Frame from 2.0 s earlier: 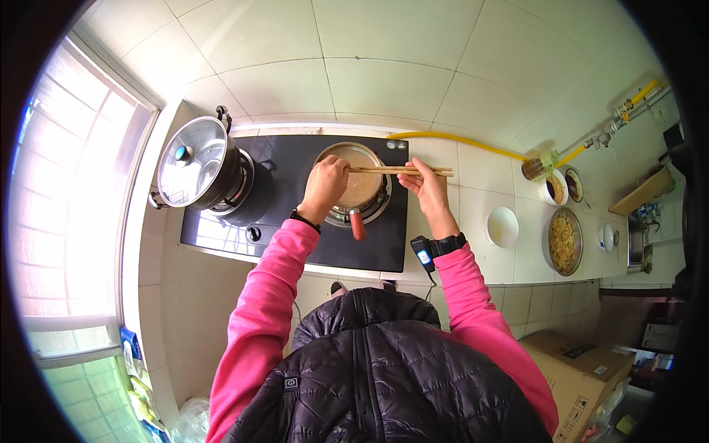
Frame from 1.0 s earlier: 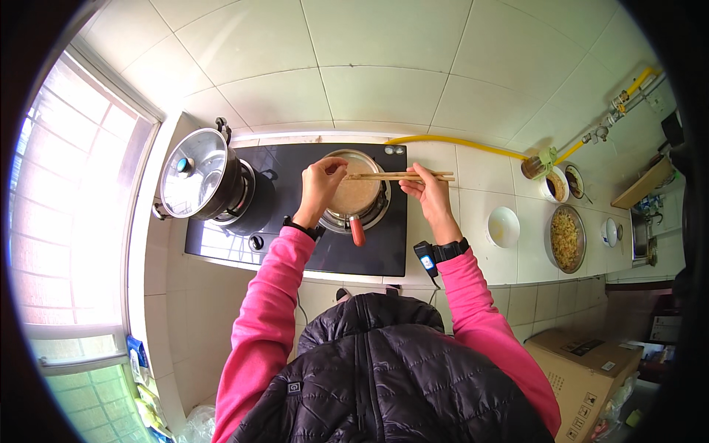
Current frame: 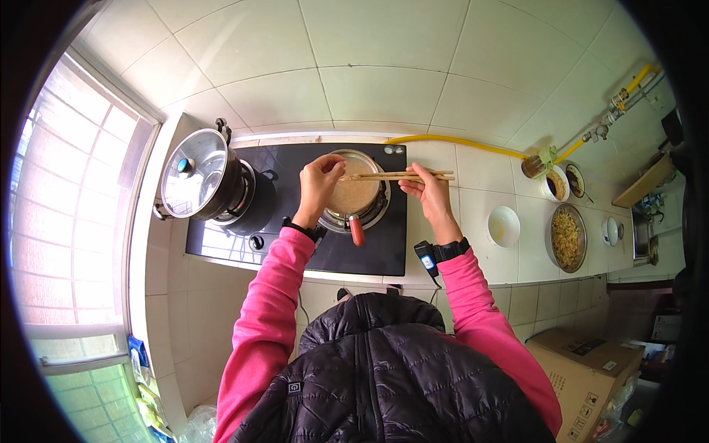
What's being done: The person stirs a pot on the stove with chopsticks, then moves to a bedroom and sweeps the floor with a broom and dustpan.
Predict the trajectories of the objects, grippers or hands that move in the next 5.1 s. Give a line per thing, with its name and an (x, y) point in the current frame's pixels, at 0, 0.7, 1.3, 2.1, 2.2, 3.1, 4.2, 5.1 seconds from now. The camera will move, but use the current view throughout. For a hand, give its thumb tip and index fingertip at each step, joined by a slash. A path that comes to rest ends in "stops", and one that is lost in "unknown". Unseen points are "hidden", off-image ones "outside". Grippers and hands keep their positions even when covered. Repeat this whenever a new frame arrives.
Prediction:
pair of wooden chopsticks: (397, 176) (397, 177) (400, 176) (370, 175) (379, 181) (369, 177) (388, 172) (380, 176)
left hand: (340, 163)/(342, 159) (332, 157)/(340, 152) (338, 167)/(338, 157) (333, 178)/(334, 167) (333, 179)/(333, 173) (286, 256)/(286, 248) (291, 363)/(294, 359) (296, 361)/(300, 361)
right hand: (417, 165)/(410, 169) (417, 166)/(410, 171) (403, 167)/(399, 168) (373, 168)/(372, 169) (376, 170)/(374, 172) (376, 167)/(372, 170) (383, 162)/(384, 163) (377, 163)/(377, 165)

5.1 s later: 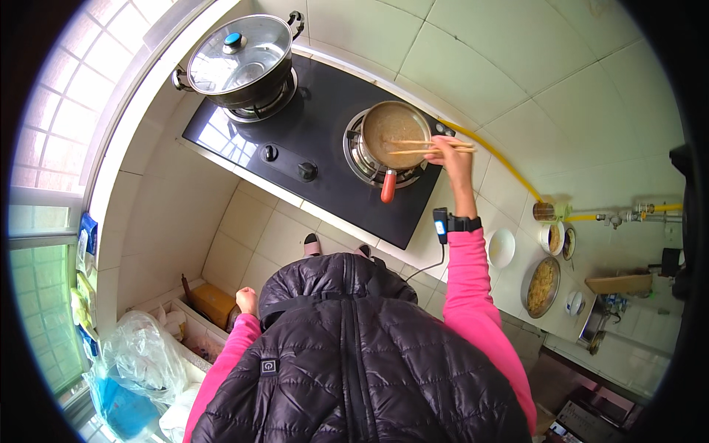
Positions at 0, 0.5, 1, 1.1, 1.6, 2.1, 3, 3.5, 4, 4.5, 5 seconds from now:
pair of wooden chopsticks: (432, 147) (429, 134) (450, 148) (457, 158) (451, 182) (533, 234) (503, 243) stops
left hand: (251, 292)/(255, 294) (252, 290)/(257, 291) (252, 292)/(256, 293) (252, 290)/(256, 291) (247, 279)/(252, 280) (247, 269)/(250, 273) (252, 251)/(256, 257) (312, 246)/(313, 252) (444, 318)/(442, 324) (486, 352)/(485, 352) (485, 347)/(485, 347)
right hand: (436, 135)/(433, 136) (442, 129)/(438, 128) (463, 141)/(459, 139) (476, 158)/(470, 155) (471, 186)/(464, 183) (528, 247)/(528, 243) (470, 319)/(484, 309) (380, 386)/(392, 385) (390, 400)/(393, 398) (393, 401)/(389, 401) (419, 403)/(419, 399)

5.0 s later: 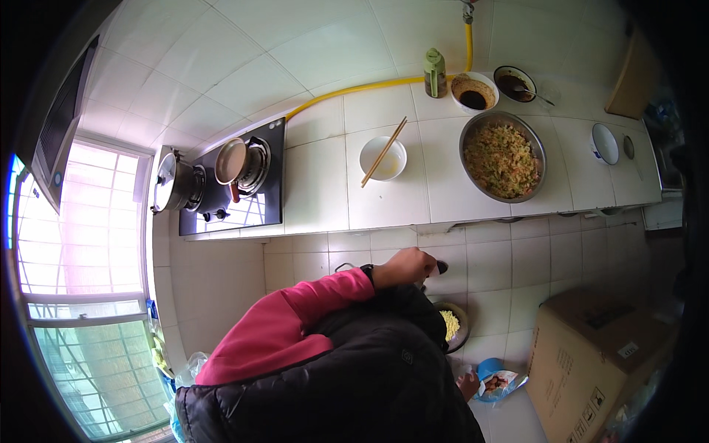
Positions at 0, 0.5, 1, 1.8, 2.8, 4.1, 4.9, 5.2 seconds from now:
left hand: (426, 270)/(426, 271) (413, 283)/(414, 283) (483, 280)/(482, 285) (620, 245)/(619, 248) unknown
right hand: (469, 373)/(471, 368) (443, 372)/(452, 370) (436, 381)/(441, 380) (621, 313)/(621, 312) unknown

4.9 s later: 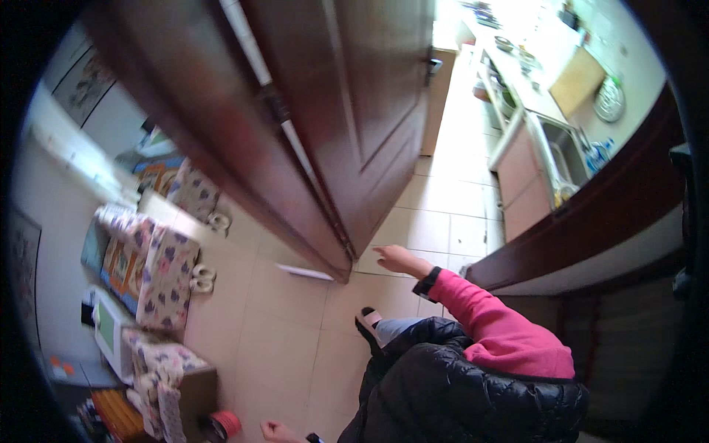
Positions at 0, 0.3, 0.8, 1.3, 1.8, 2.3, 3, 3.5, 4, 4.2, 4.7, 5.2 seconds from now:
dark red wooden door with black handle: (371, 111) (371, 111) (371, 111) (348, 50) (364, 107) (415, 171) (478, 203) (440, 203) (440, 203) (440, 203) (432, 175) (435, 117)
purple-handled broom: hidden hidden hidden hidden hidden hidden (402, 76) (370, 102) (393, 99) (425, 97) (467, 89) (470, 89)
purple long-handled dustpan: hidden hidden hidden hidden hidden hidden (396, 127) (396, 127) (397, 132) (407, 128) (455, 123) (461, 115)
left hand: (270, 420)/(272, 420) (321, 276)/(320, 268) (439, 95)/(421, 86) (438, 76)/(434, 79) (422, 82)/(415, 90) (441, 109)/(436, 116) (510, 141)/(506, 148) (477, 133)/(476, 140) (473, 131)/(471, 138) (485, 133)/(482, 140) (506, 131)/(501, 139) (470, 82)/(462, 85)
right hand: (381, 264)/(377, 252) (464, 222)/(466, 207) (497, 168)/(498, 163) (489, 107)/(486, 107) (469, 79)/(464, 81) (460, 87)/(461, 90) (429, 91)/(431, 96) (369, 102)/(370, 113) (389, 111)/(385, 110) (421, 111)/(419, 113) (471, 106)/(466, 108) (471, 106)/(467, 106)

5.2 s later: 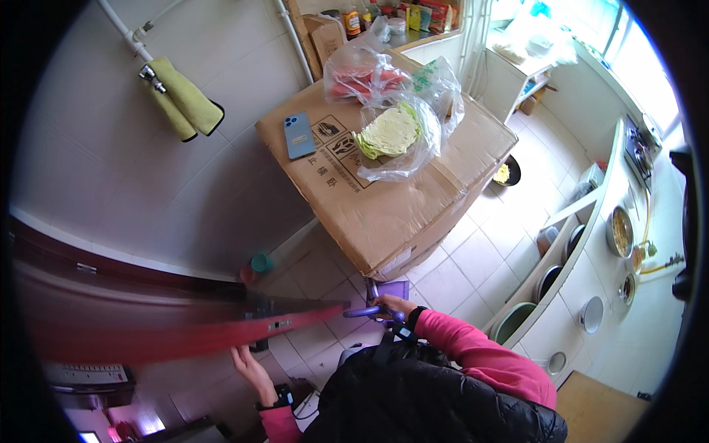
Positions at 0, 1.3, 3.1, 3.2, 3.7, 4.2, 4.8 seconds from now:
dark red wooden door with black handle: (188, 327) (158, 172) hidden hidden hidden hidden hidden
purple-handled broom: (379, 308) (330, 299) (128, 363) (123, 360) (106, 354) (97, 355) (94, 380)
purple long-handled dustpan: (391, 296) (363, 296) (154, 358) (149, 357) (124, 354) (112, 348) (107, 379)
left hand: (241, 346)/(236, 336) (236, 235)/(237, 230) (160, 408)/(162, 407) (153, 410)/(156, 409) (130, 403)/(131, 402) (116, 392)/(118, 393) (108, 403)/(109, 405)
right hand: (374, 316)/(373, 310) (343, 316)/(344, 305) (139, 361)/(143, 363) (134, 361)/(137, 363) (112, 349)/(112, 348) (103, 353)/(104, 354) (99, 378)/(99, 378)

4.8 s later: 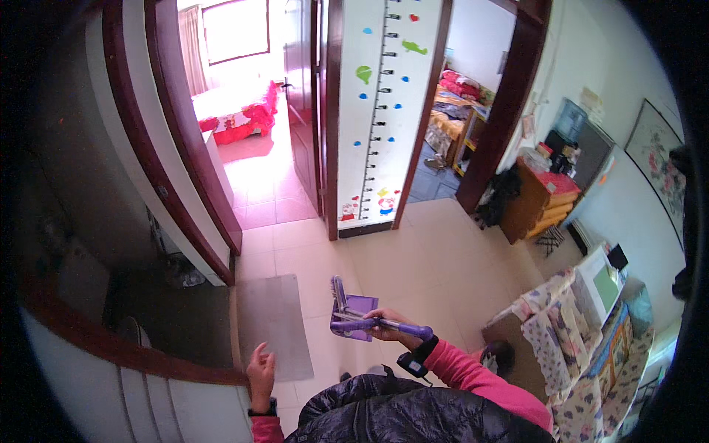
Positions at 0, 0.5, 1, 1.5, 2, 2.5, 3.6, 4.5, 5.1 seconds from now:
purple-handled broom: (366, 318) (297, 207) (260, 153) (247, 127) (243, 107) (242, 100) (274, 79) (283, 69) (285, 60)
purple long-handled dustpan: (356, 315) (300, 194) (265, 147) (256, 119) (251, 104) (248, 98) (280, 79) (284, 67) (287, 66)
dark red panelled door with black handle: (304, 111) (304, 111) (304, 111) (304, 111) (318, 82) (325, 93) hidden hidden hidden
left hand: (273, 356)/(265, 345) (294, 200)/(289, 195) (260, 152)/(256, 154) (243, 124)/(240, 126) (240, 106)/(237, 109) (241, 100)/(239, 102) (271, 79)/(271, 80) (284, 68)/(284, 69) (288, 68)/(288, 67)
right hand: (368, 316)/(366, 322) (295, 211)/(292, 212) (259, 156)/(257, 157) (256, 124)/(254, 131) (282, 88)/(284, 87) (295, 86)/(297, 86) (290, 77)/(289, 80) (285, 69)/(284, 69) (286, 60)/(286, 61)

